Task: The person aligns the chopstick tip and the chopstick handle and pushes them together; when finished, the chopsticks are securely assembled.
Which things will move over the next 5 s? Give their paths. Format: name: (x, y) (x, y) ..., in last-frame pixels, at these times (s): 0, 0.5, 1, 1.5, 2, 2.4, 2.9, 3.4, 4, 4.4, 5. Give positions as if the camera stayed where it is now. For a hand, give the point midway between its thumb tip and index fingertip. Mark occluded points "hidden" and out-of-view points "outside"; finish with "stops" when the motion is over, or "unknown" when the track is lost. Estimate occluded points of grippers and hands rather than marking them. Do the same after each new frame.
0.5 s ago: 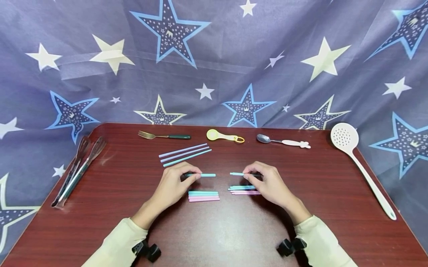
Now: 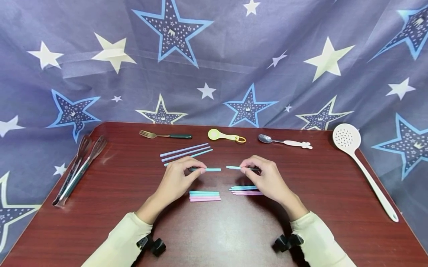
teal chopstick handle: (207, 170) (208, 170) (208, 172) (208, 172) (208, 172) (208, 172) (209, 174) (208, 172) (209, 174) (209, 175) (193, 174)
teal chopstick tip: (240, 168) (238, 171) (236, 172) (236, 172) (236, 172) (236, 172) (236, 173) (236, 172) (236, 173) (235, 174) (223, 170)
left hand: (202, 170) (203, 170) (204, 171) (204, 172) (204, 172) (204, 172) (205, 173) (204, 173) (205, 175) (205, 176) (188, 175)
right hand: (236, 169) (234, 171) (233, 172) (232, 172) (233, 172) (232, 172) (231, 173) (232, 172) (231, 174) (230, 175) (239, 171)

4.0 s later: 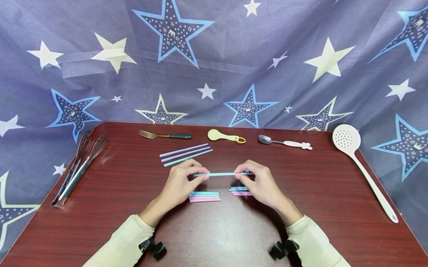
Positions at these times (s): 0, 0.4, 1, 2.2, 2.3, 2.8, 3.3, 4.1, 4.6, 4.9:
teal chopstick handle: (209, 174) (208, 175) (193, 174) (182, 166) stops
teal chopstick tip: (236, 174) (235, 174) (223, 171) (205, 158) stops
teal chopstick handle: (204, 193) (204, 193) (204, 193) (204, 193) (204, 193) (204, 193) (204, 193) (205, 193) (204, 186) (201, 177)
teal chopstick tip: (242, 188) (242, 188) (242, 188) (243, 188) (243, 188) (243, 188) (244, 188) (244, 189) (247, 185) (252, 176)
left hand: (205, 175) (205, 176) (188, 175) (176, 167) (176, 167) (179, 166) (202, 190) (201, 192) (199, 184) (197, 176)
right hand: (231, 174) (230, 175) (239, 171) (239, 188) (239, 189) (239, 189) (239, 189) (240, 189) (242, 185) (246, 176)

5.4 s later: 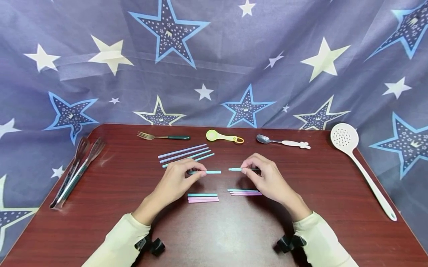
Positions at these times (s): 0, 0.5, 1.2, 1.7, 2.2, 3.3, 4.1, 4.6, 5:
teal chopstick handle: (207, 172) (208, 174) (209, 176) (209, 177) (210, 178) (198, 179) (182, 172) stops
teal chopstick tip: (242, 170) (238, 173) (236, 175) (236, 176) (235, 177) (229, 175) (206, 164) (204, 162) (204, 161)
left hand: (202, 172) (205, 174) (206, 175) (207, 177) (208, 179) (192, 179) (175, 174) stops
right hand: (237, 170) (234, 173) (231, 175) (229, 177) (229, 178) (239, 175) (237, 191) stops

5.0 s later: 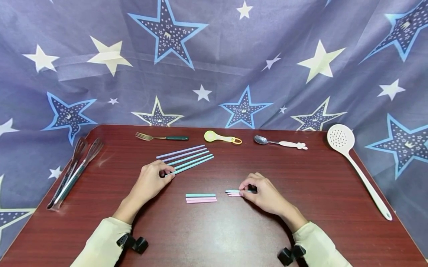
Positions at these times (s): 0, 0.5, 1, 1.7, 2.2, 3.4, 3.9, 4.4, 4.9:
teal chopstick handle: (201, 195) (201, 195) (201, 195) (202, 197) (202, 197) (204, 175) (208, 173) stops
teal chopstick tip: (239, 191) (239, 191) (240, 191) (239, 191) (239, 191) (245, 171) (243, 170) (239, 173) (238, 174)
left hand: (170, 174) (173, 172) (194, 188) (199, 197) (199, 197) (201, 175) (204, 173) (205, 173) (207, 175)
right hand: (235, 191) (235, 191) (235, 191) (236, 191) (235, 191) (242, 172) (240, 171) (236, 173) (235, 175)

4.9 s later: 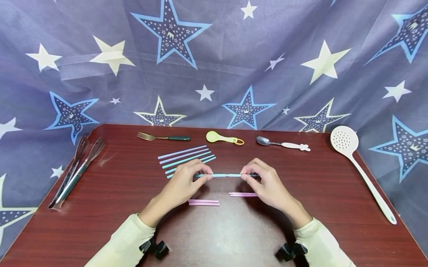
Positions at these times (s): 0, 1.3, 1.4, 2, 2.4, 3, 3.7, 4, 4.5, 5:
teal chopstick handle: (212, 175) (214, 177) (215, 177) (216, 179) (211, 176) (190, 179) (182, 178) stops
teal chopstick tip: (240, 175) (239, 177) (238, 178) (239, 179) (240, 176) (220, 177) (207, 168) stops
left hand: (209, 176) (212, 177) (213, 177) (213, 178) (206, 177) (183, 180) (175, 180) (175, 179) (183, 181) (200, 201)
right hand: (237, 176) (233, 177) (233, 177) (232, 179) (234, 176) (239, 179) (238, 195) stops

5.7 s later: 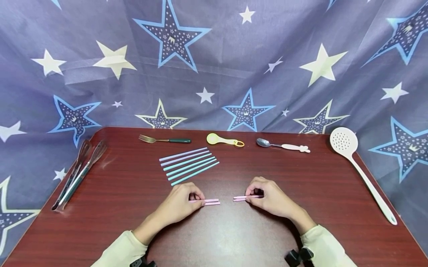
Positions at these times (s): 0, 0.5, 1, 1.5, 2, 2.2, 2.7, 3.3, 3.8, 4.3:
pink chopstick handle: (204, 200) (206, 184) (209, 176) (212, 179) (213, 180) (213, 180) (214, 180) stops
pink chopstick tip: (247, 197) (256, 182) (250, 174) (244, 177) (242, 179) stops
left hand: (201, 201) (201, 184) (205, 176) (208, 179) (209, 179) (209, 180) (209, 180) stops
right hand: (243, 197) (250, 183) (244, 175) (239, 179) (237, 180) stops

